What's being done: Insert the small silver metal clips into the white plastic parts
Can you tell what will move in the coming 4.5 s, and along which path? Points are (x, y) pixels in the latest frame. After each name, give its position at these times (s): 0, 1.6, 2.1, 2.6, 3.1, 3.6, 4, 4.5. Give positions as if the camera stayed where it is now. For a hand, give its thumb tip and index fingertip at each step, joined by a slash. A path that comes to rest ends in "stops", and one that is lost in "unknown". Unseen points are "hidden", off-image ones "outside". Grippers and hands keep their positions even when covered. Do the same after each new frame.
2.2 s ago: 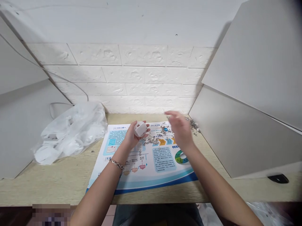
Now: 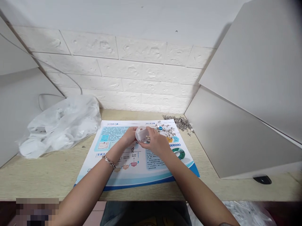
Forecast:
left hand: (144, 135)/(142, 136) (144, 125)/(146, 128) (145, 126)/(144, 133) (145, 127)/(140, 134) (143, 124)/(142, 130) (145, 127)/(146, 129) (148, 129)/(147, 130) (144, 128)/(144, 134)
right hand: (140, 143)/(146, 129) (149, 129)/(146, 126) (148, 131)/(148, 130) (149, 131)/(148, 133) (152, 125)/(149, 125) (151, 132)/(149, 127) (148, 132)/(147, 125) (148, 136)/(142, 125)

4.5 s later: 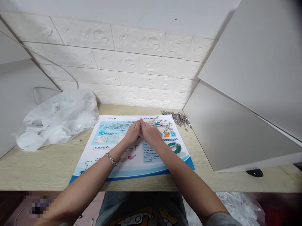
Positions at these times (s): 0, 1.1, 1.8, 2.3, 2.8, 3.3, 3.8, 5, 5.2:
left hand: (141, 123)/(142, 129) (138, 121)/(141, 127) (138, 122)/(139, 129) (137, 120)/(137, 127) (138, 125)/(137, 131) (138, 126)/(134, 130) (136, 120)/(132, 129) (139, 126)/(139, 132) (139, 126)/(140, 132)
right hand: (145, 131)/(140, 120) (143, 129)/(139, 120) (142, 130)/(140, 122) (140, 127)/(140, 121) (141, 128)/(140, 128) (140, 130)/(141, 129) (143, 125)/(141, 130) (140, 131)/(138, 121) (139, 130)/(139, 121)

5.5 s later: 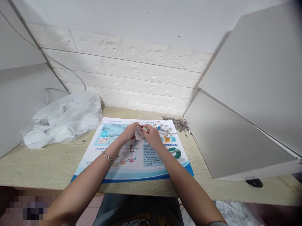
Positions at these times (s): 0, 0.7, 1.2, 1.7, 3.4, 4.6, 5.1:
round white plastic part: (139, 133) (131, 123) (127, 120) (130, 123) (136, 127) (141, 130) (146, 136)
small silver metal clip: (145, 129) (152, 130) (138, 141) (135, 145) (166, 127) (163, 125) (151, 130)
left hand: (137, 125)/(143, 129) (127, 116)/(132, 120) (123, 117)/(129, 116) (124, 114)/(132, 119) (136, 125)/(137, 122) (142, 129)/(145, 125) (146, 137)/(152, 130)
right hand: (142, 130)/(141, 128) (150, 129)/(150, 132) (135, 142)/(135, 140) (132, 146)/(135, 148) (166, 129)/(167, 133) (159, 125)/(158, 126) (150, 130)/(147, 130)

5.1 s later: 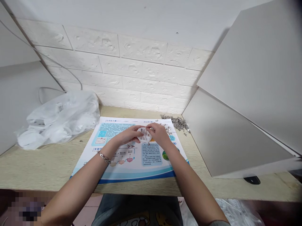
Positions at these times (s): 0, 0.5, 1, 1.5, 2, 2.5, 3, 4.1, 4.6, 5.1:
small silver metal clip: (150, 129) hidden hidden hidden hidden hidden (151, 128) (151, 123) (156, 123) (156, 123)
left hand: (144, 136)/(150, 129) (144, 135)/(150, 130) (144, 136)/(150, 130) (145, 134)/(150, 126) (145, 132)/(149, 124) (146, 127)/(147, 123) (144, 127)/(147, 124) (147, 136)/(150, 130) stops
right hand: (148, 129)/(146, 129) (149, 129)/(144, 129) (148, 131)/(142, 130) (149, 130)/(145, 129) (148, 128)/(145, 128) (148, 128)/(145, 125) (147, 127)/(144, 124) (143, 119)/(148, 129) (151, 116)/(151, 126) (149, 117)/(150, 127)

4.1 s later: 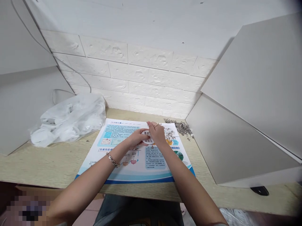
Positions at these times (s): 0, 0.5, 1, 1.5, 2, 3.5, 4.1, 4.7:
round white plastic part: (148, 137) (148, 136) (149, 136) (149, 136) (148, 133) (139, 123) (143, 131) (143, 132)
left hand: (151, 138)/(154, 133) (152, 137)/(155, 130) (151, 138)/(155, 131) (152, 136)/(154, 130) (149, 129)/(148, 121) (143, 123)/(143, 122) (145, 129)/(146, 129) (145, 129)/(145, 127)
right hand: (148, 122)/(153, 131) (156, 119)/(155, 129) (154, 120)/(154, 130) (154, 120)/(155, 130) (151, 127)/(152, 122) (151, 124)/(150, 132) (147, 129)/(150, 134) (146, 129)/(150, 134)

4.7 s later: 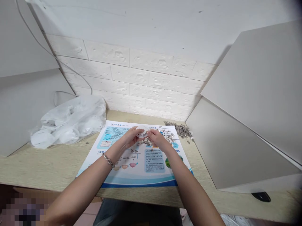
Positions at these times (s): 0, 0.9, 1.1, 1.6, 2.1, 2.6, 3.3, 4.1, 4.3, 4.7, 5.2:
round white plastic part: (143, 134) (142, 127) (142, 127) (147, 132) (147, 129) (139, 129) (135, 126) (135, 127) (136, 128) (138, 129) (139, 131)
left hand: (145, 131)/(145, 130) (145, 130)/(143, 125) (145, 129)/(143, 125) (139, 132)/(146, 121) (144, 127)/(142, 127) (141, 128)/(141, 123) (133, 126)/(133, 122) (135, 126)/(133, 121) (136, 127)/(135, 122) (138, 128)/(139, 124) (139, 129)/(139, 126)
right hand: (146, 132)/(150, 137) (147, 132)/(148, 137) (148, 131)/(149, 136) (151, 130)/(156, 134) (152, 128)/(157, 133) (156, 127)/(151, 127) (152, 151)/(153, 152) (153, 150)/(153, 153) (153, 149)/(155, 152) (155, 150)/(155, 151) (154, 147)/(158, 150)

